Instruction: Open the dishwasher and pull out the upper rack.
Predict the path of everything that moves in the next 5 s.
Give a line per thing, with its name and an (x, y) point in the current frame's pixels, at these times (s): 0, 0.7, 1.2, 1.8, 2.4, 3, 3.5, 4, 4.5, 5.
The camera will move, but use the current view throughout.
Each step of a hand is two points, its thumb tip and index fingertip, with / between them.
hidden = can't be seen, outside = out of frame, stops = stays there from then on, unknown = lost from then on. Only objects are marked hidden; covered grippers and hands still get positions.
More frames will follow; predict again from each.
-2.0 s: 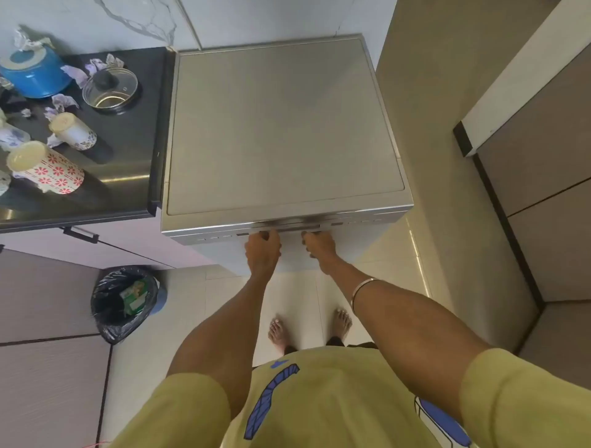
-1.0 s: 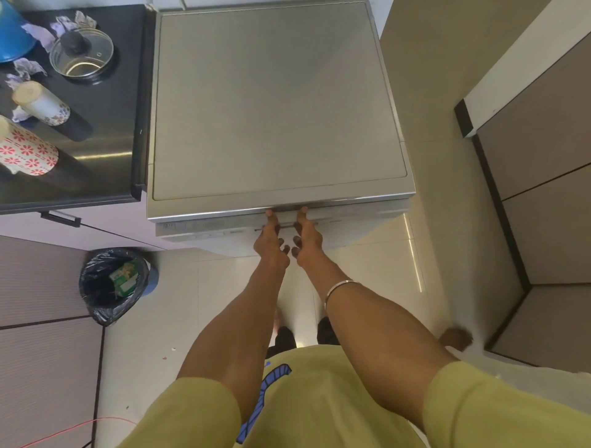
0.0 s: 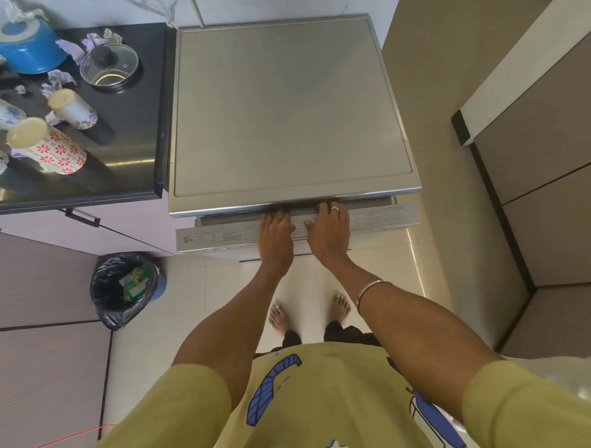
stainless steel dishwasher door: (299, 236) (298, 245) (299, 271) (304, 303) stops
left hand: (289, 228)/(287, 215) (283, 262)/(283, 229) (288, 307)/(288, 277) (291, 378)/(296, 352) (298, 405)/(300, 383) (300, 403)/(299, 382) (303, 396)/(300, 380) (304, 369)/(297, 358) (288, 308)/(282, 295) (288, 248)/(281, 233)
right hand: (308, 222)/(321, 210) (323, 260)/(318, 224) (329, 304)/(321, 269) (333, 375)/(328, 345) (329, 405)/(324, 376) (325, 401)/(321, 375) (324, 397)/(320, 373) (315, 370)/(319, 354) (308, 303)/(314, 285) (306, 244)/(309, 225)

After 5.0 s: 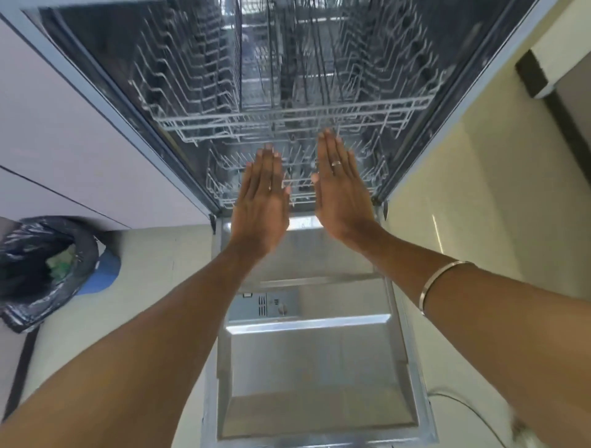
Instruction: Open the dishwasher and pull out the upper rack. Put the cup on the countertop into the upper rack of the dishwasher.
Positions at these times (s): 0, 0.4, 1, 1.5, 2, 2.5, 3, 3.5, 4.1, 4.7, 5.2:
left hand: (283, 186)/(270, 155) (285, 99)/(277, 124) (290, 113)/(277, 148) (295, 164)/(276, 188) (301, 221)/(277, 242) (306, 294)/(281, 303) (317, 395)/(291, 437) (320, 439)/outside outside/(298, 444) unknown
right hand: (319, 177)/(327, 136) (327, 114)/(325, 102) (319, 110)/(338, 138) (319, 159)/(341, 181) (326, 215)/(348, 236) (339, 305)/(358, 322) (352, 410)/(377, 441) outside outside/(372, 435) unknown

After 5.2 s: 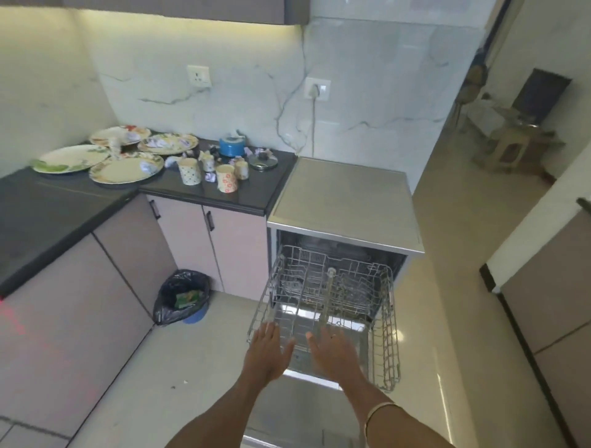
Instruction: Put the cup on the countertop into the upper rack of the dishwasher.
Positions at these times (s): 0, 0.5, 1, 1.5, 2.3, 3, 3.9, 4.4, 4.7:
red floral mug: (226, 178) (226, 178) (226, 178) (226, 178) (226, 178) (226, 181) (228, 182) (242, 194) (251, 205)
white mug with dark dots: (189, 171) (189, 171) (189, 171) (189, 171) (189, 171) (191, 171) (195, 174) (212, 178) (225, 188)
left hand: (292, 336)/(274, 321) (233, 318)/(217, 309) (158, 287)/(148, 278) (168, 249)/(160, 243) (188, 183)/(182, 175) (190, 171)/(187, 157) (195, 176)/(191, 160) (208, 181)/(210, 164) (218, 192)/(224, 174)
right hand: (310, 331)/(324, 331) (251, 305)/(268, 299) (182, 283)/(204, 279) (193, 243)/(214, 241) (217, 185)/(222, 186) (211, 173)/(226, 163) (211, 178)/(227, 164) (222, 187)/(241, 177) (229, 198)/(252, 187)

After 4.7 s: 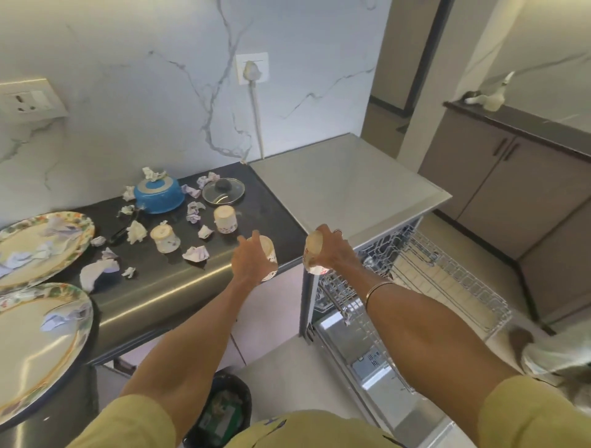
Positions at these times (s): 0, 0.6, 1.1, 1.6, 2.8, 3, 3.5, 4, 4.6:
red floral mug: (317, 253) (405, 310) (443, 361) (499, 433) (540, 381) (523, 362) (483, 323) (458, 295) (403, 272)
white mug with dark dots: (267, 256) (350, 308) (379, 343) (423, 389) (461, 371) (455, 357) (439, 334) (434, 321) (392, 298)
left hand: (278, 267)/(257, 239) (364, 327)/(344, 281) (388, 365)/(378, 314) (431, 417)/(426, 357) (484, 389)/(447, 340) (479, 373)/(439, 329) (463, 346)/(425, 315) (454, 324)/(420, 309) (407, 302)/(381, 287)
right hand: (307, 265)/(319, 233) (396, 326)/(411, 285) (428, 376)/(453, 333) outside/(522, 414) (539, 400)/(541, 355) (523, 379)/(520, 337) (489, 339)/(476, 304) (470, 309)/(446, 280) (410, 282)/(398, 256)

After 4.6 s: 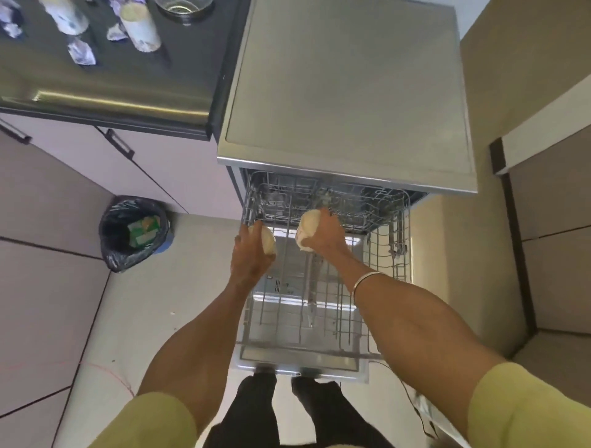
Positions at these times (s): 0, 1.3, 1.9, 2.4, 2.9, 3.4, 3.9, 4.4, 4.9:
red floral mug: (310, 230) (268, 198) stops
left hand: (278, 259)/(263, 224) (277, 247)/(256, 212) (272, 235)/(259, 218) (288, 271)/(281, 252) (294, 278)/(279, 252) (259, 294)/(243, 269) (143, 309)/(129, 283) (46, 291)/(37, 265) (22, 196)/(16, 171)
right hand: (300, 243)/(322, 210) (261, 213)/(272, 183) (298, 222)/(299, 213) (314, 267)/(319, 244) (325, 279)/(333, 258) (301, 288)/(312, 265) (196, 306)/(213, 281) (112, 282)/(135, 256) (95, 190)/(121, 173)

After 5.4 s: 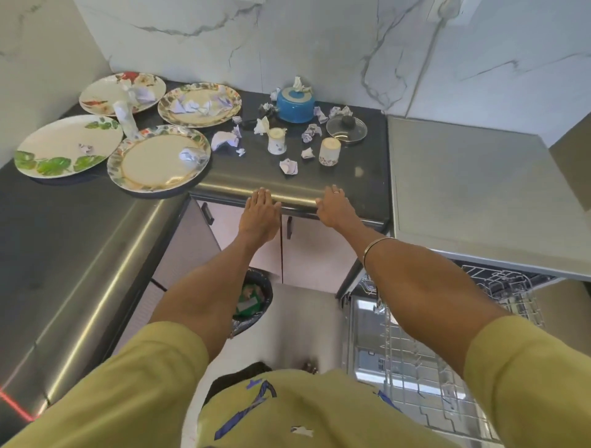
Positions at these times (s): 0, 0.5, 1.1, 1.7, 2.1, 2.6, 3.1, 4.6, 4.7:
small white patterned cup: (330, 151) (330, 151) (328, 150) (327, 157) (345, 152) (361, 173) (409, 230) (548, 406) (548, 402)
small white patterned cup: (277, 140) (277, 140) (279, 139) (282, 149) (284, 146) (325, 158) (372, 204) (502, 352) (501, 350)
left hand: (275, 205)/(266, 191) (265, 163)/(258, 151) (273, 126)/(272, 133) (283, 145)/(282, 131) (285, 139)/(283, 126) (320, 152)/(323, 140) (367, 201)/(369, 192) (507, 357)/(525, 350) (506, 352)/(526, 344)
right hand: (321, 202)/(330, 191) (320, 169)/(336, 158) (322, 143)/(336, 130) (318, 153)/(328, 139) (336, 147)/(349, 134) (348, 171)/(366, 158) (394, 232)/(416, 218) (531, 405)/(563, 403) (533, 401)/(566, 397)

